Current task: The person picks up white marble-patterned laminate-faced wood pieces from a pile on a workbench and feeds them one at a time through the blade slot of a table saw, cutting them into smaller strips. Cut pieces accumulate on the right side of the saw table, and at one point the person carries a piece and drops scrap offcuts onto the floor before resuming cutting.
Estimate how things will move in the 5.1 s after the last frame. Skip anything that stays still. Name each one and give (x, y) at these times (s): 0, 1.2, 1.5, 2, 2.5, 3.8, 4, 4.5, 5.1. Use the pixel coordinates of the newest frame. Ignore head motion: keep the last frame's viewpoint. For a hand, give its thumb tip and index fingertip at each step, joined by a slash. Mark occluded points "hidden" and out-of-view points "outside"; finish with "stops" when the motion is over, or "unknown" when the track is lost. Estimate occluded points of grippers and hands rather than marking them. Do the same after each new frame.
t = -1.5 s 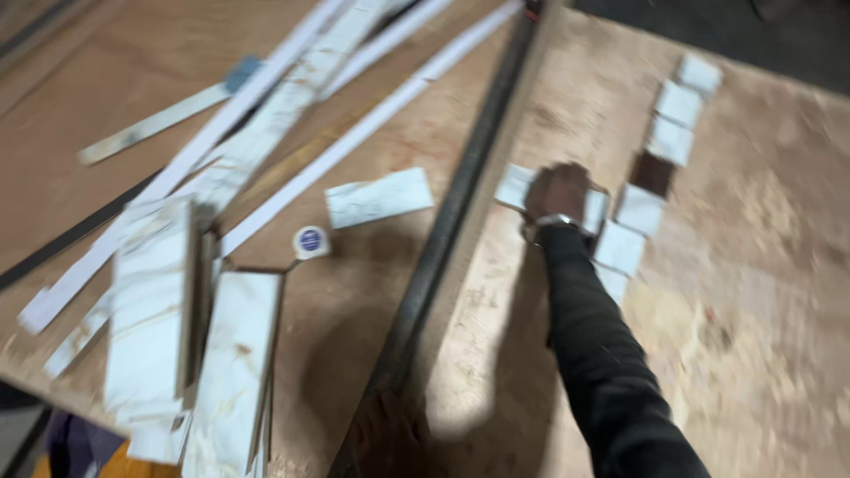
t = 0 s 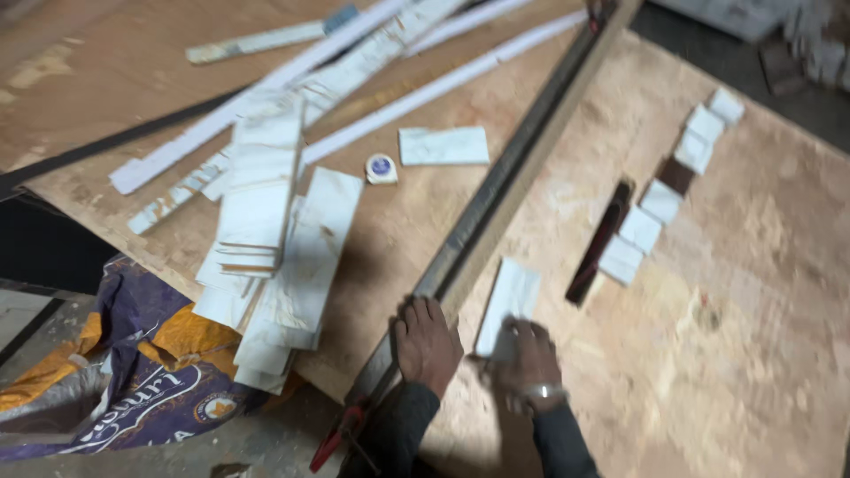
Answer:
white marble laminate piece with faint grey veins: (509, 308) (438, 117) stops
white marble laminate piece with tan veins: (319, 252) (322, 253) (481, 287) (533, 347) (537, 322) (583, 188) (602, 163) (449, 125) (432, 131)
left hand: (455, 321)/(427, 300) (448, 322)/(440, 314) (450, 324)/(431, 298) (454, 325)/(428, 306) (451, 336)/(427, 311) (435, 351)/(401, 326) (438, 339)/(405, 319) (446, 332)/(425, 315) (451, 325)/(441, 311)
right hand: (490, 359)/(508, 312) (363, 284)/(303, 238) (465, 325)/(510, 266) (500, 321)/(517, 308) (507, 294)/(518, 290) (575, 171)/(589, 171) (597, 142)/(613, 142) (438, 115)/(455, 94) (328, 303)/(288, 231)

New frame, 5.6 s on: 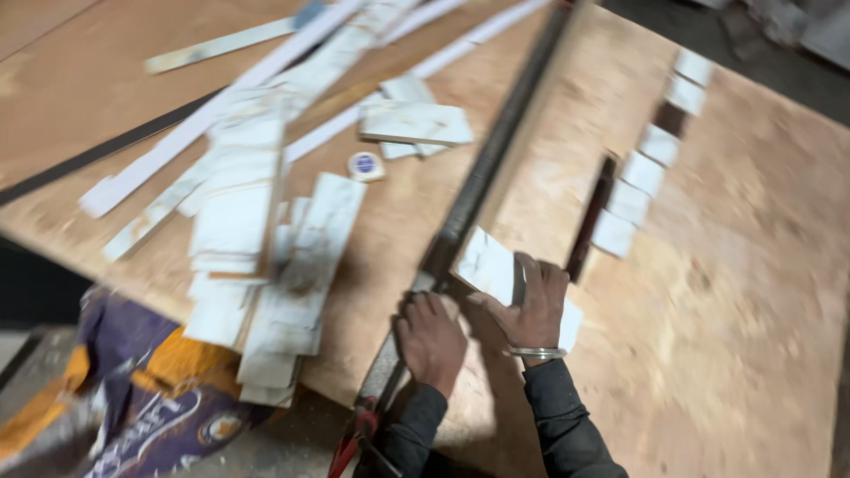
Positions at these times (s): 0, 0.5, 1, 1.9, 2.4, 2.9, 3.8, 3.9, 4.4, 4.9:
white marble laminate piece with thin dark veins: (518, 289) (529, 311) (537, 287) (570, 157) (434, 105) (381, 133) stops
white marble laminate piece with gold veins: (320, 246) (320, 246) (320, 246) (320, 246) (320, 246) (324, 243) (531, 343) (521, 329) (528, 314) (549, 255)
left hand: (452, 321)/(427, 299) (453, 317)/(423, 297) (454, 317)/(423, 298) (437, 335)/(404, 315) (448, 322)/(422, 303) (456, 323)/(439, 307) (453, 315)/(426, 300) (452, 316)/(425, 299) (454, 318)/(422, 301) (446, 331)/(412, 315)
right hand: (467, 298)/(515, 257) (510, 288)/(518, 281) (508, 262)/(517, 258) (562, 138)/(573, 140) (427, 88)/(437, 63) (343, 274)/(291, 230) (497, 328)/(516, 311) (500, 310)/(512, 303) (502, 284)/(512, 281) (525, 226)/(535, 225)

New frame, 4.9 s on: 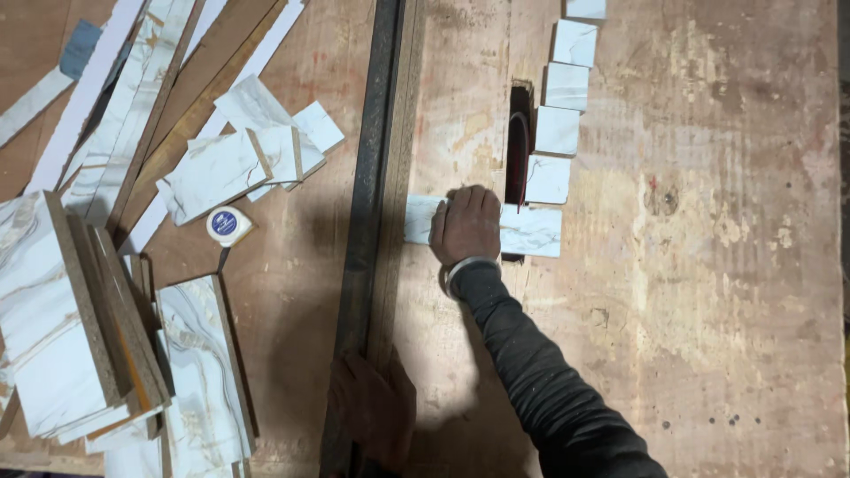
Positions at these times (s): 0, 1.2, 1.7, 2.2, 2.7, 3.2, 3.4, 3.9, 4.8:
white marble laminate piece with gold veins: (482, 226) (219, 163) (195, 254) stops
white marble laminate piece with wavy grey bands: (206, 373) (206, 373) (207, 349) (345, 339) (476, 320) (479, 266) (481, 235) (465, 182) (491, 153)
left hand: (392, 358)/(350, 354) (394, 338)/(374, 330) (341, 346)/(361, 306) (387, 336)/(364, 318) (392, 337)/(358, 340) (393, 344)/(350, 340) (393, 348)/(350, 348) (390, 362)/(346, 353) (380, 348)/(347, 351)
right hand: (441, 205)/(453, 198) (187, 148)/(188, 123) (258, 359)/(185, 371) (373, 361)/(355, 297) (435, 298)/(453, 280) (438, 239)/(449, 234) (441, 211)/(452, 205) (447, 157)/(457, 155) (393, 88)/(427, 79)

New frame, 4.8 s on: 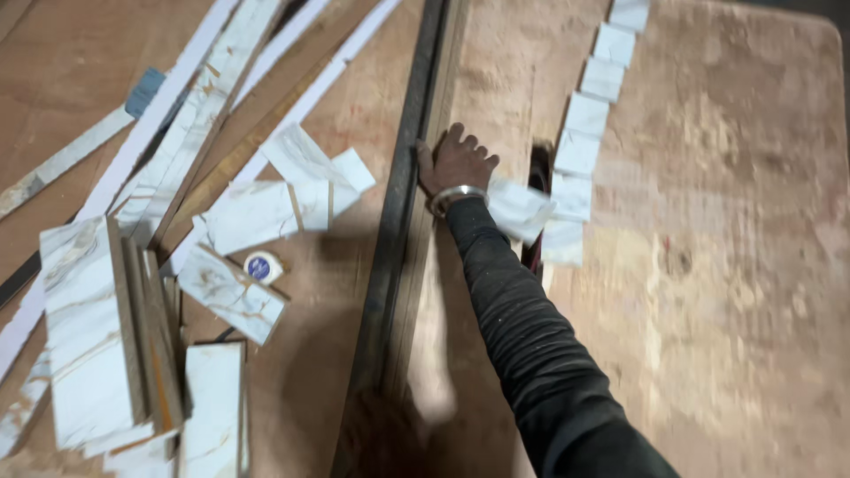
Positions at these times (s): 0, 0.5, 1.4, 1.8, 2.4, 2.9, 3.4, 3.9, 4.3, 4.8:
white marble laminate piece with wavy grey bands: (511, 208) (467, 329) (298, 205) (306, 235) stops
pale white marble laminate piece: (212, 416) (212, 416) (212, 416) (213, 418) (289, 434) (501, 368) (463, 366) (474, 350) (497, 363) (493, 346)
stack of white marble laminate boards: (96, 335) (96, 335) (96, 335) (96, 335) (96, 335) (96, 335) (99, 294) (104, 324) (95, 340) (87, 367)
left hand: (390, 392)/(357, 393) (407, 380)/(366, 375) (414, 382)/(381, 363) (354, 400)/(380, 354) (419, 388)/(386, 351) outside (181, 308)/(22, 289) (170, 364)/(21, 334) (154, 390)/(10, 364) (142, 416)/outside
right hand: (422, 142)/(453, 135) (454, 388)/(484, 338) (351, 296)/(379, 236) (250, 408)/(186, 419) (307, 456)/(285, 406) (503, 405)/(513, 344) (476, 403)/(476, 342) (458, 372)/(471, 320) (469, 371)/(485, 324) (450, 330)/(457, 311)

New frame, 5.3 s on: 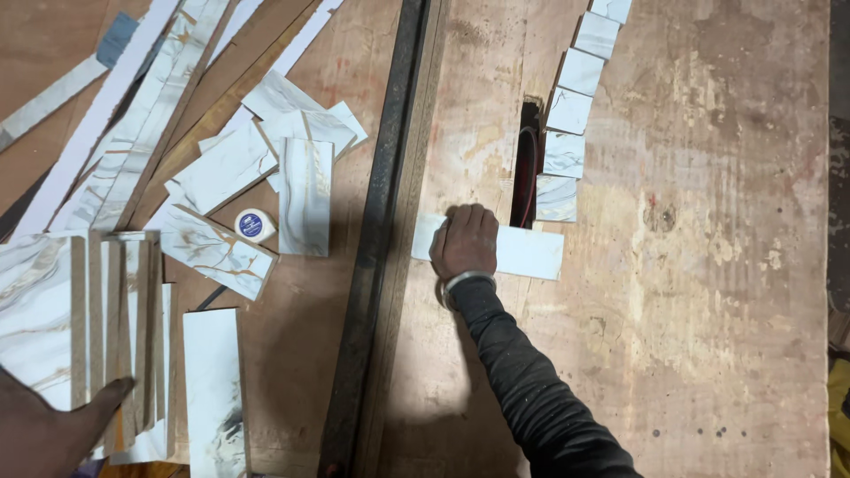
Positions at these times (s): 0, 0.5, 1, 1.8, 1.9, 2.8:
pale white marble laminate piece: (487, 247) (486, 208) (490, 98) (239, 162) (225, 171) (225, 171)
white marble laminate piece with dark blotch: (215, 398) (215, 398) (215, 398) (215, 398) (215, 398) (468, 335)
stack of white marble laminate boards: (64, 339) (60, 344) (67, 312) (82, 305) stops
left hand: (119, 403)/(134, 374) (18, 439)/(92, 437) (101, 320)/(20, 307) (134, 344)/outside (139, 350)/(1, 317) (142, 350)/(2, 312)
right hand: (444, 227)/(452, 217) (450, 187)/(460, 180) (469, 78)/(479, 74) (235, 176)/(222, 140) (220, 257)/(208, 221) (457, 352)/(467, 302)

